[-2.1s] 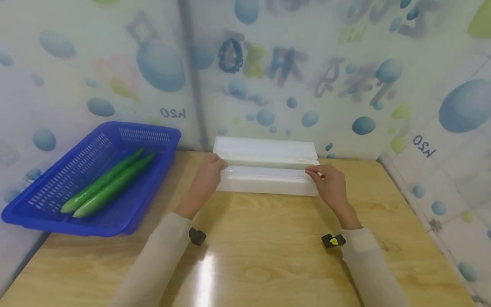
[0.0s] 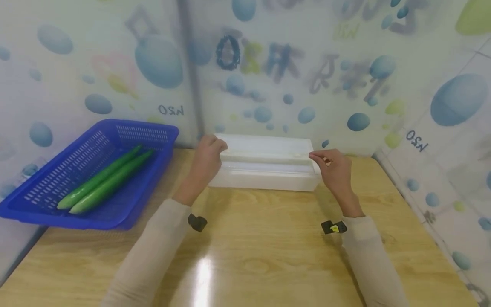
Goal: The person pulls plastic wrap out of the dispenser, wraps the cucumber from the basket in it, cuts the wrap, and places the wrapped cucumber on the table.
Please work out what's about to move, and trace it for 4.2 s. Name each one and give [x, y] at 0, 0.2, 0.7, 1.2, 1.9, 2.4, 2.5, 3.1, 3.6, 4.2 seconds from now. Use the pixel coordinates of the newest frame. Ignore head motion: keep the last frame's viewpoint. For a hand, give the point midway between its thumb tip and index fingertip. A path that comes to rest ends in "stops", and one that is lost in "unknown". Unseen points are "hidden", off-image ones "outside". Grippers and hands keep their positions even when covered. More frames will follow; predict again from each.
clear plastic wrap sheet: [267, 161] [268, 162] [269, 157] [270, 156] [269, 155] [269, 153] [270, 153] [270, 151] [270, 148] [272, 146]
left hand: [215, 150] [215, 149] [215, 140] [218, 138] [217, 135] [217, 134] [218, 133] [215, 127] [215, 124] [215, 122]
right hand: [307, 155] [309, 153] [313, 146] [315, 147] [316, 144] [317, 142] [317, 142] [319, 132] [321, 128] [323, 127]

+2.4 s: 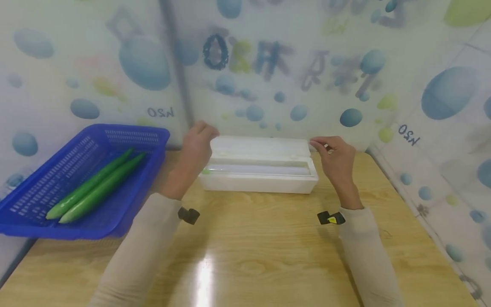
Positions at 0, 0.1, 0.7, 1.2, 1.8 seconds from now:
left hand: [207, 137] [207, 136] [204, 130] [204, 127] [204, 124]
right hand: [309, 141] [308, 141] [310, 131] [312, 126] [314, 126]

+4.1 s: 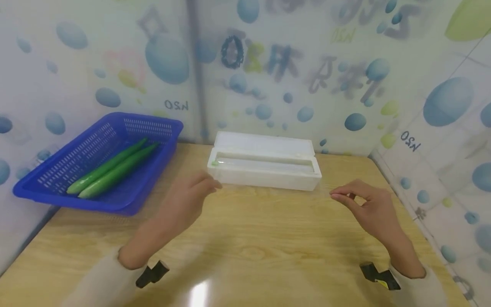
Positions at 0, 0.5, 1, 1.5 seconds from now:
clear plastic wrap sheet: [271, 180] [271, 188] [275, 164] [274, 132]
left hand: [211, 187] [215, 208] [217, 159] [222, 93]
right hand: [330, 196] [328, 205] [338, 154] [331, 104]

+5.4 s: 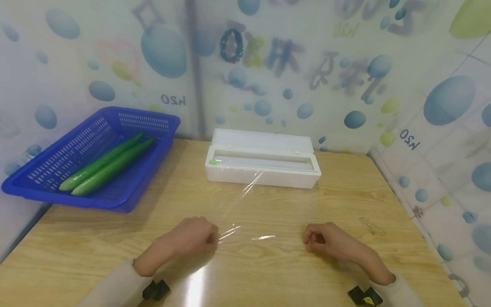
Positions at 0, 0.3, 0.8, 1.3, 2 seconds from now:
left hand: [209, 246] [209, 248] [189, 210] [139, 146] [123, 136]

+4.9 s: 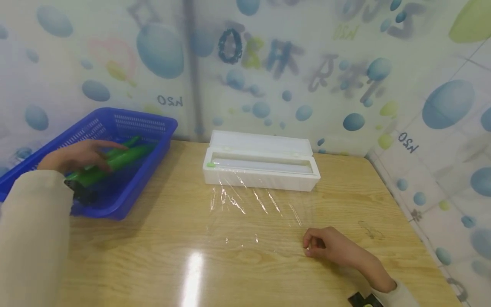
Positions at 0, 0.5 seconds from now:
green cucumber: [110, 165] [119, 143]
left hand: [116, 161] [118, 137]

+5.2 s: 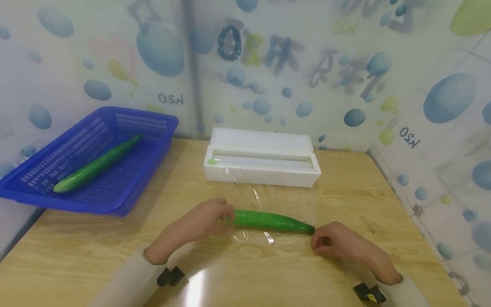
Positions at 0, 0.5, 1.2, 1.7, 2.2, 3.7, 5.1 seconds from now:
clear plastic wrap sheet: [263, 208] [263, 207] [264, 204] [264, 201] stops
left hand: [225, 228] [209, 243] [212, 236] [211, 234] [210, 225] [217, 210] [216, 209]
right hand: [310, 252] [311, 250] [312, 235] [311, 229] [310, 224] [306, 218] [301, 218]

